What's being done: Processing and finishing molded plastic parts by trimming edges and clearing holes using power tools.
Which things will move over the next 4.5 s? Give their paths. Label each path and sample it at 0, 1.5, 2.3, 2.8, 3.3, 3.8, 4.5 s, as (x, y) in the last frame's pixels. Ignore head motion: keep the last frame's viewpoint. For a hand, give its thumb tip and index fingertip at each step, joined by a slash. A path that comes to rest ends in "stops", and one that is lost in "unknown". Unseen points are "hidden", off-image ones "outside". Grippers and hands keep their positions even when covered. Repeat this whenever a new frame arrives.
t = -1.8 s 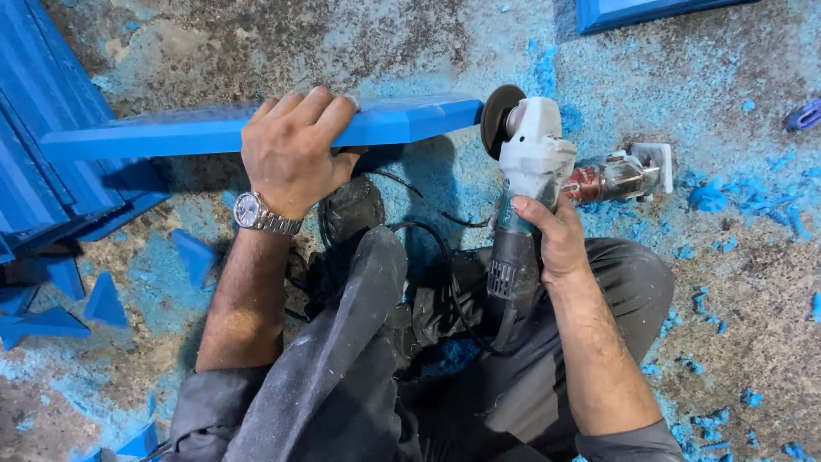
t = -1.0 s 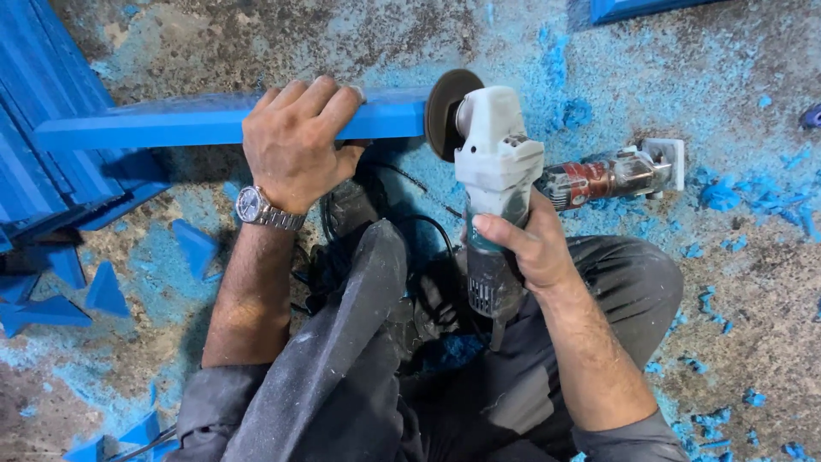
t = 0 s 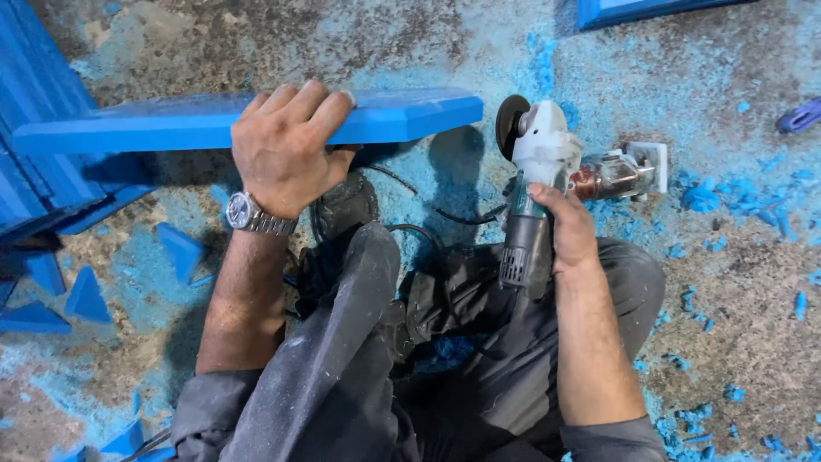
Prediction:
blue plastic panel with cut corner: (244, 122) (242, 128) outside (356, 72) (377, 86) (374, 90) (358, 87)
white and green angle grinder: (534, 190) (542, 204) (596, 203) (644, 228) (680, 282) (692, 242) (631, 236)
left hand: (347, 139)/(342, 108) (346, 153)/(344, 115) (298, 39)/outside (235, 122)/(161, 86) (311, 140)/(254, 107) (323, 138)/(258, 113) (319, 136)/(258, 114)
right hand: (536, 191)/(523, 190) (548, 202)/(525, 203) (603, 211)/(578, 193) (639, 268)/(628, 209) (633, 339)/(683, 259) (626, 294)/(696, 207) (559, 288)/(636, 198)

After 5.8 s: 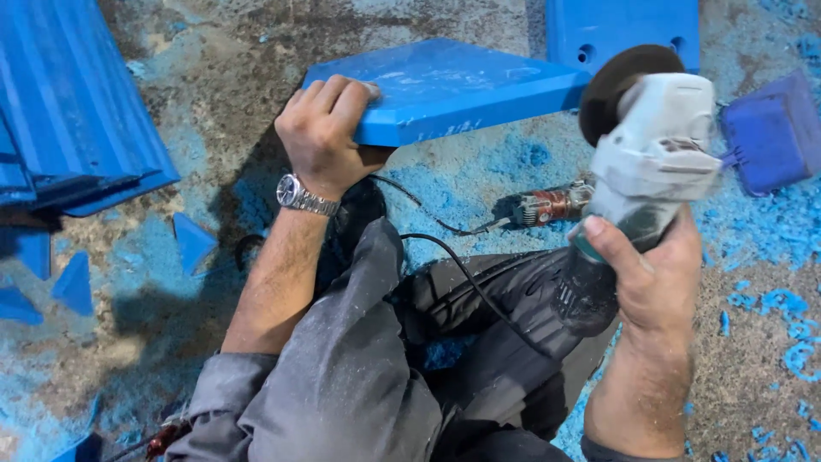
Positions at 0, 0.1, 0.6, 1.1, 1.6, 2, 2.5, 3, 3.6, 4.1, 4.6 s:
blue plastic panel with cut corner: (440, 87) (438, 91) (421, 91) (427, 88) (426, 93) (423, 94) (428, 98) (425, 101) (440, 103) (406, 26) hidden
white and green angle grinder: (635, 193) (611, 198) (550, 209) (519, 222) (509, 245) (541, 254) (547, 257) (551, 257) (681, 241) (590, 230) (604, 226)
left hand: (398, 118)/(371, 97) (395, 120)/(371, 100) (391, 126)/(367, 99) (399, 125)/(373, 97) (398, 123)/(378, 109) (392, 120)/(382, 110) (394, 126)/(384, 116) (392, 127)/(384, 117) (394, 138)/(385, 123) outside unknown
right hand: (591, 226)/(627, 180) (564, 232)/(604, 182) (506, 250)/(550, 185) (481, 270)/(529, 197) (489, 302)/(516, 220) (528, 285)/(537, 229) (537, 305)/(550, 238) (538, 283)/(543, 230) (688, 250)/(677, 223) (594, 238)/(582, 228) (606, 238)/(584, 220)

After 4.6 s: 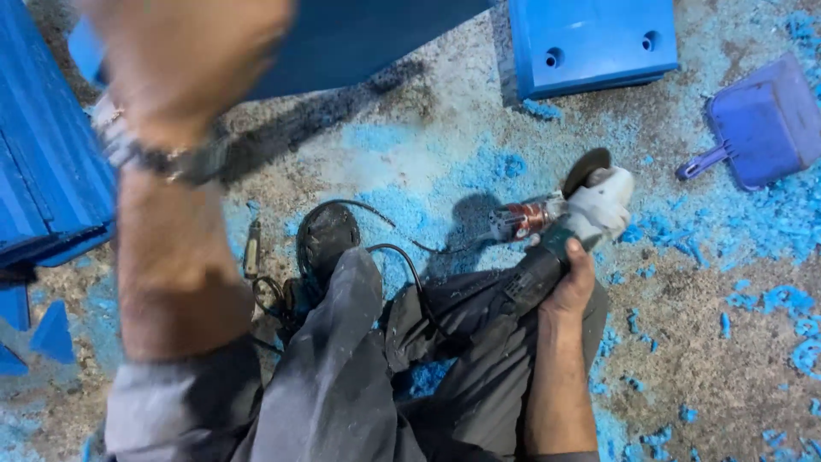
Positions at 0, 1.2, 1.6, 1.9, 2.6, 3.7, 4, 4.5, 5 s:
blue plastic panel with cut corner: hidden (362, 135) (364, 141) (366, 143) (371, 146) (359, 149) (357, 150) (348, 151) (343, 151)
white and green angle grinder: (573, 231) (573, 191) (595, 160) (595, 150) (547, 164) (432, 195) (524, 181) (384, 208) (348, 217)
right hand: (575, 245)/(555, 225) (549, 213)/(569, 185) (565, 178)/(596, 144) (566, 167)/(592, 133) (524, 185)/(549, 146) (415, 227)/(440, 180) (495, 193)/(519, 159) (367, 247)/(386, 193) (332, 246)/(345, 187)

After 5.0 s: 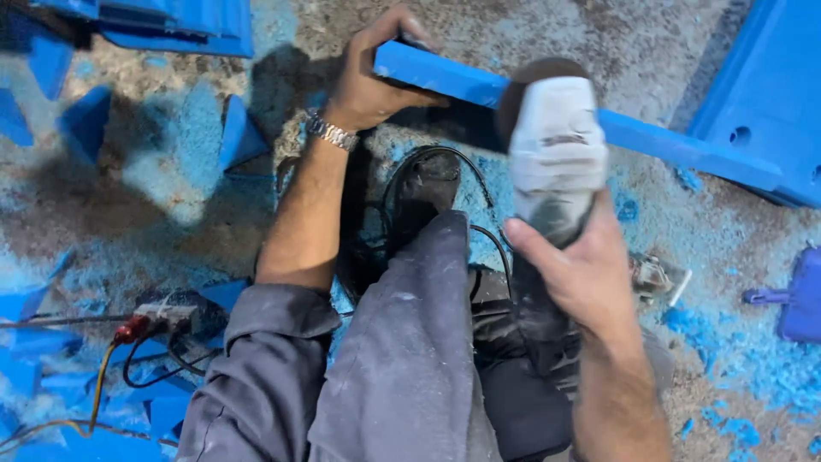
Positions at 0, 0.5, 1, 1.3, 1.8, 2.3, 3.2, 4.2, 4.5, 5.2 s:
blue plastic panel with cut corner: (577, 118) (569, 111) (565, 102) (582, 113) (584, 116) (585, 122) (578, 127) (583, 128) (560, 134) (589, 108)
white and green angle grinder: (554, 205) (585, 208) (616, 210) (513, 179) (506, 176) (517, 191) (479, 195) (571, 250) (619, 271) (768, 361)
left hand: (446, 100)/(427, 45) (448, 98)/(428, 47) (453, 100)/(430, 47) (451, 91)/(428, 49) (446, 89)/(429, 54) (450, 96)/(430, 55) (450, 96)/(432, 67) (440, 88)/(427, 75) (428, 89)/(416, 79) (475, 87)/(440, 24)
right hand: (518, 226)/(567, 168) (543, 228)/(590, 180) (567, 232)/(615, 182) (481, 213)/(530, 137) (470, 207)/(519, 139) (472, 221)/(524, 156) (454, 225)/(485, 162) (557, 276)/(577, 215) (612, 285)/(613, 245) (781, 373)/(756, 344)

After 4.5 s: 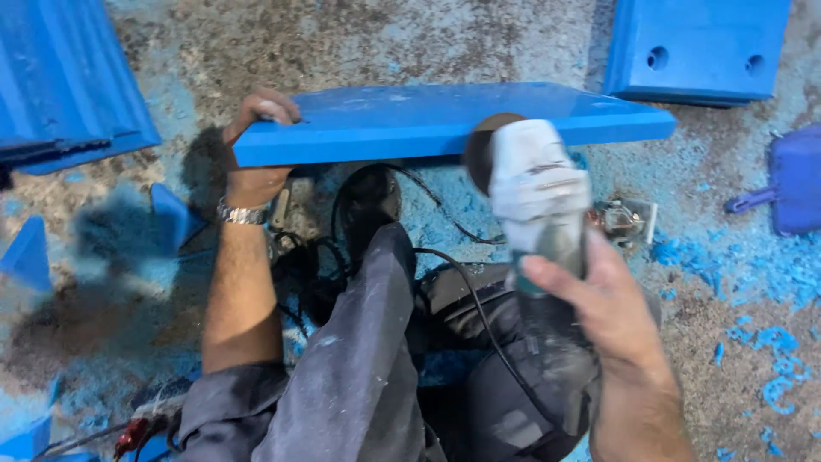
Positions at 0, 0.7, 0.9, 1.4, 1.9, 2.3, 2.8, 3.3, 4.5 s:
blue plastic panel with cut corner: (452, 121) (461, 89) (458, 87) (481, 96) (483, 99) (492, 100) (526, 105) (512, 119) (508, 140)
white and green angle grinder: (541, 244) (780, 270) (756, 268) (817, 185) (772, 104) outside (757, 304) (709, 349) (680, 324)
left hand: (305, 127)/(285, 123) (325, 120)/(254, 78) (380, 102)/(372, 56) (547, 212)/(534, 130) (540, 219)/(521, 138) (554, 181)/(540, 102) (556, 152)/(545, 92) (503, 146)/(498, 96) (529, 162)/(538, 120)
right hand: (531, 264)/(535, 216) (778, 279)/(747, 254) (753, 282)/(718, 249) (746, 196)/(673, 148) (708, 79)/(628, 57) (789, 185)/(707, 141) (755, 323)/(744, 280) (690, 361)/(696, 330) (630, 300)/(604, 307)

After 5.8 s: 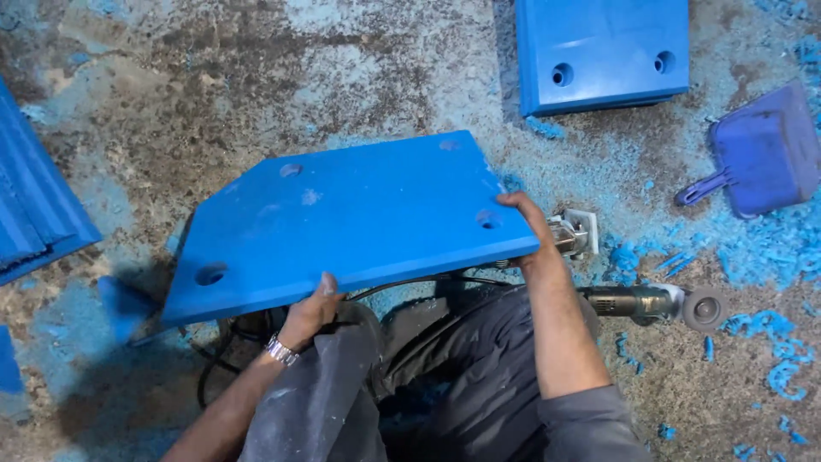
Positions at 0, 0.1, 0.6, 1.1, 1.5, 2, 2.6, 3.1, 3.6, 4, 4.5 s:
blue plastic panel with cut corner: (353, 225) (345, 223) (453, 114) (584, 15) outside outside outside outside (457, 112) stops
left hand: (334, 295)/(336, 293) (321, 277)/(324, 275) (411, 140)/(411, 124) (427, 201)/(448, 195) (310, 234)/(331, 226) (330, 217)/(347, 214) (334, 214)/(349, 209) (338, 211)/(353, 206) (342, 225)/(349, 217) outside outside
right hand: (505, 196)/(493, 197) (502, 209)/(491, 207) (542, 242)/(533, 213) (583, 152)/(581, 137) (611, 93)/(593, 79) (582, 72)/(574, 92) (555, 59)/(592, 55) (529, 78)/(564, 49) (524, 99)/(562, 64) (322, 213)/(320, 190) (34, 313)/(69, 296)

